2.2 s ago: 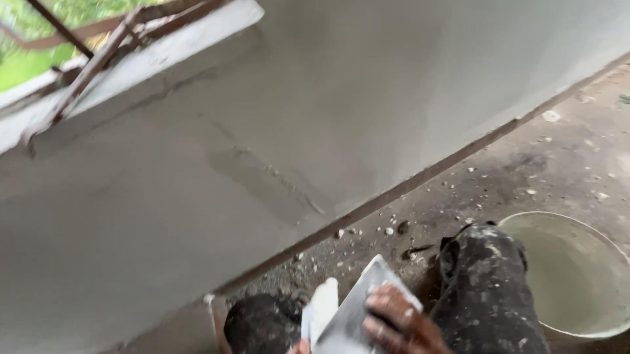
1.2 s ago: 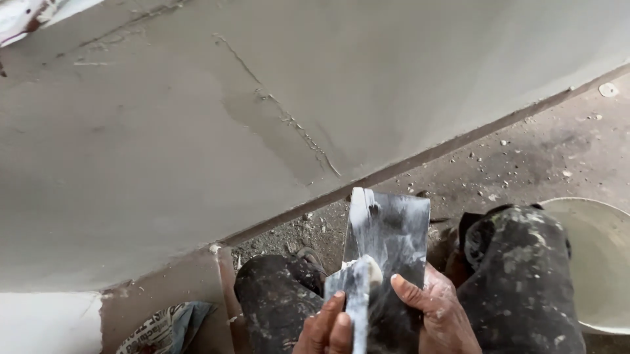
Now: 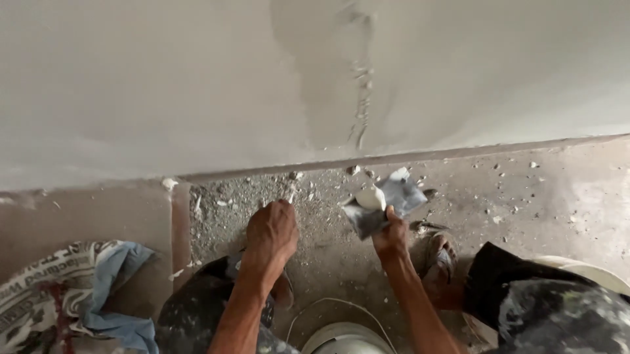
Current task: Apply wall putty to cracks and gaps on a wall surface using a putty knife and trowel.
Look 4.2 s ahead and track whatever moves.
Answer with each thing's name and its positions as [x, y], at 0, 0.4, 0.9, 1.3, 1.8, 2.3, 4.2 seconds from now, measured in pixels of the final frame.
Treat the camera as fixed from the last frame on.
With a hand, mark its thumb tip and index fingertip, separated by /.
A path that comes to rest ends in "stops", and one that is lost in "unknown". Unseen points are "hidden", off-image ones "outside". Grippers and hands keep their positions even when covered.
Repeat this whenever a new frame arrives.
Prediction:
large steel putty blade: [290, 200] [297, 195] [305, 190] hidden hidden hidden [328, 232]
dark steel putty blade: [384, 203] [373, 170] [371, 152] [370, 145] [373, 132] [378, 90] outside
left hand: [287, 220]/[280, 215] [297, 210]/[295, 215] [299, 208]/[296, 212] [295, 217]/[291, 216] [293, 224]/[293, 228] [303, 216]/[298, 221] [333, 193]/[333, 194]
right hand: [391, 210]/[384, 207] [374, 174]/[368, 170] [361, 158]/[362, 164] [357, 154]/[356, 158] [372, 136]/[372, 133] [377, 86]/[380, 80] outside/[629, 196]

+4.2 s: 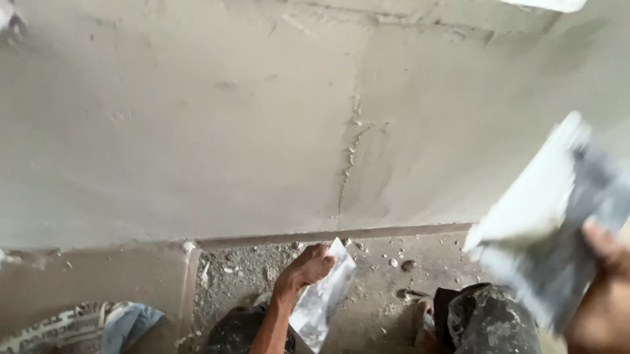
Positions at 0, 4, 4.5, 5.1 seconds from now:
large steel putty blade: [323, 295] hidden [235, 256] [431, 269]
dark steel putty blade: [551, 221] [375, 66] [409, 211] outside
left hand: [327, 256]/[326, 257] [270, 136]/[259, 143] [232, 253]/[229, 247] [416, 226]/[404, 230]
right hand: [586, 241]/[555, 244] [362, 89]/[384, 74] [406, 223]/[399, 223] outside

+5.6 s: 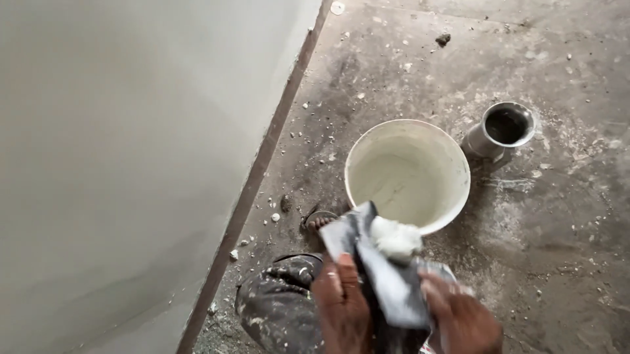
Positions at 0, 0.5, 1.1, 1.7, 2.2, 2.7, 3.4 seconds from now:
large steel putty blade: [359, 261] [360, 295] [363, 319] [334, 299] [350, 293] [388, 273] [350, 257]
dark steel putty blade: [399, 275] [456, 167] [395, 275] [478, 242] hidden hidden [398, 275]
left hand: [335, 260]/[347, 262] [309, 265]/[305, 264] [329, 276]/[347, 282] [277, 272]/[282, 269] [290, 291]/[292, 284] [317, 271]/[311, 265] [339, 266]/[330, 244]
right hand: [432, 294]/[428, 274] [468, 182]/[464, 172] [405, 253]/[397, 251] [495, 254]/[474, 236] unknown

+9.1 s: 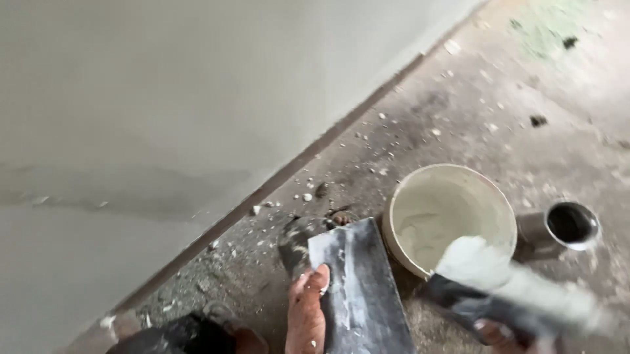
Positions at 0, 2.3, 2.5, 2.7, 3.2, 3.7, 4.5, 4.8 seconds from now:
large steel putty blade: [360, 293] hidden outside outside outside outside [185, 309] [190, 295]
dark steel putty blade: [512, 305] hidden [296, 258] [270, 285] outside outside [260, 203] [255, 185]

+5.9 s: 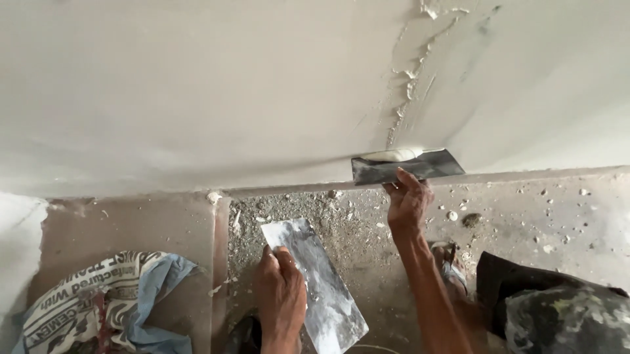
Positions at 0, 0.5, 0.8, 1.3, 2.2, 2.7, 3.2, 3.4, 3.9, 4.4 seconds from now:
large steel putty blade: [317, 285] [322, 298] [321, 298] [328, 291] [313, 273] [307, 261] [313, 270] [315, 274] [320, 295] [323, 307]
dark steel putty blade: [407, 166] [416, 149] [424, 120] outside [439, 202] [388, 193] [395, 176] [401, 164] [433, 118] outside
left hand: [285, 266]/[274, 250] [292, 262]/[298, 269] [291, 260]/[292, 255] [301, 259]/[303, 260] [288, 246]/[291, 239] [282, 254]/[284, 264] unknown
right hand: [395, 176]/[395, 179] [400, 161]/[396, 155] [415, 126]/[403, 119] outside [445, 209]/[439, 204] [393, 194]/[386, 194] [390, 181]/[390, 183] [396, 169]/[396, 170] [410, 137]/[399, 131] outside

